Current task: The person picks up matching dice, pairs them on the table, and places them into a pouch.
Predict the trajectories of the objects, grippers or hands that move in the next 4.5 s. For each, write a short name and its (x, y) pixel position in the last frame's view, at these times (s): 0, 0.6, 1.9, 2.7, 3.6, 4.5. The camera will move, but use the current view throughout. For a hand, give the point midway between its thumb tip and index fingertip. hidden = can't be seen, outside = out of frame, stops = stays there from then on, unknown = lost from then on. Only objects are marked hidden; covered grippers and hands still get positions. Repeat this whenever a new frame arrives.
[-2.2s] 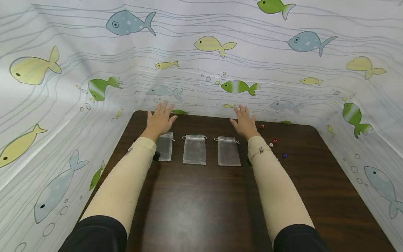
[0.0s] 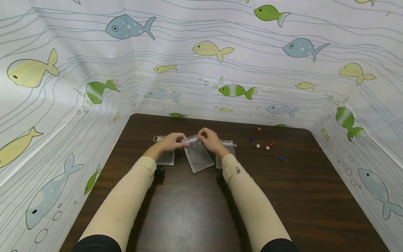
sheer white drawstring pouch: (198, 154) (197, 140) (194, 146) (193, 147) stops
left hand: (183, 145) (186, 135) (185, 149) (184, 150) (182, 151) (181, 151)
right hand: (194, 137) (199, 138) (203, 148) (204, 142) (248, 135) (255, 138)

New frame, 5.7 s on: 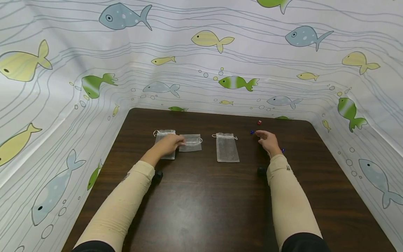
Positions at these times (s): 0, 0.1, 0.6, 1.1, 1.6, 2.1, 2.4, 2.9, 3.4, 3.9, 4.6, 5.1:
right hand: (255, 136) (255, 136) (245, 131) (235, 130) (228, 129) (219, 130) (215, 132) (202, 138) (199, 140) (207, 129) (254, 128) (261, 133)

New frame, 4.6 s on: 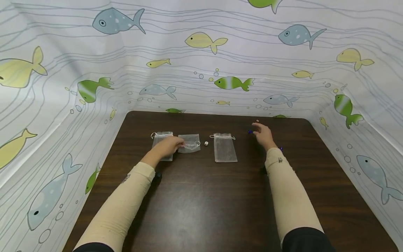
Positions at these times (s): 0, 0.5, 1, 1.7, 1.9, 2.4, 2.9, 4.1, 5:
right hand: (251, 128) (258, 133) (261, 136) (249, 130) (240, 126) (215, 129) (202, 138) (197, 145) (196, 143)

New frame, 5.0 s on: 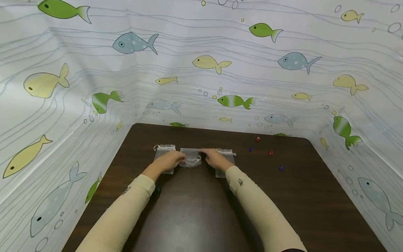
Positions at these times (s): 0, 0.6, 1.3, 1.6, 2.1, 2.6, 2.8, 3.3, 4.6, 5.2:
right hand: (198, 156) (200, 149) (200, 142) (197, 144) (186, 147) (184, 151) (186, 148) (199, 147) (201, 153) (190, 149)

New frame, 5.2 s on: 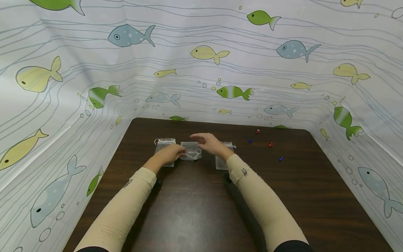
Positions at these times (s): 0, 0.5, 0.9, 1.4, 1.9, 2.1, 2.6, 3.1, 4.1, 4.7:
white die: hidden hidden hidden (188, 154) (190, 152) (187, 161) (189, 163) (190, 163) (191, 159) (192, 158)
white die: hidden hidden hidden hidden (194, 152) (191, 161) (193, 163) (195, 163) (196, 159) (196, 158)
left hand: (182, 156) (183, 156) (182, 155) (182, 152) (183, 144) (182, 140) (182, 137) (180, 136) (178, 131) (181, 136)
right hand: (190, 142) (185, 143) (188, 144) (190, 149) (192, 143) (193, 140) (197, 139) (201, 137) (208, 133) (212, 133)

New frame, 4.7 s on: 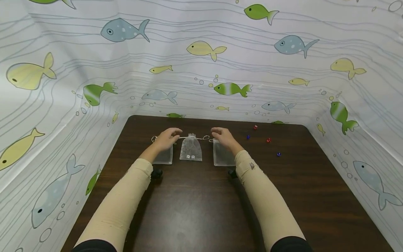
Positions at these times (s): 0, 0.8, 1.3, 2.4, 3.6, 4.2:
left hand: (177, 134) (178, 139) (186, 137) (210, 139) (214, 145) (214, 148)
right hand: (209, 132) (212, 135) (220, 133) (226, 141) (225, 146) (226, 146)

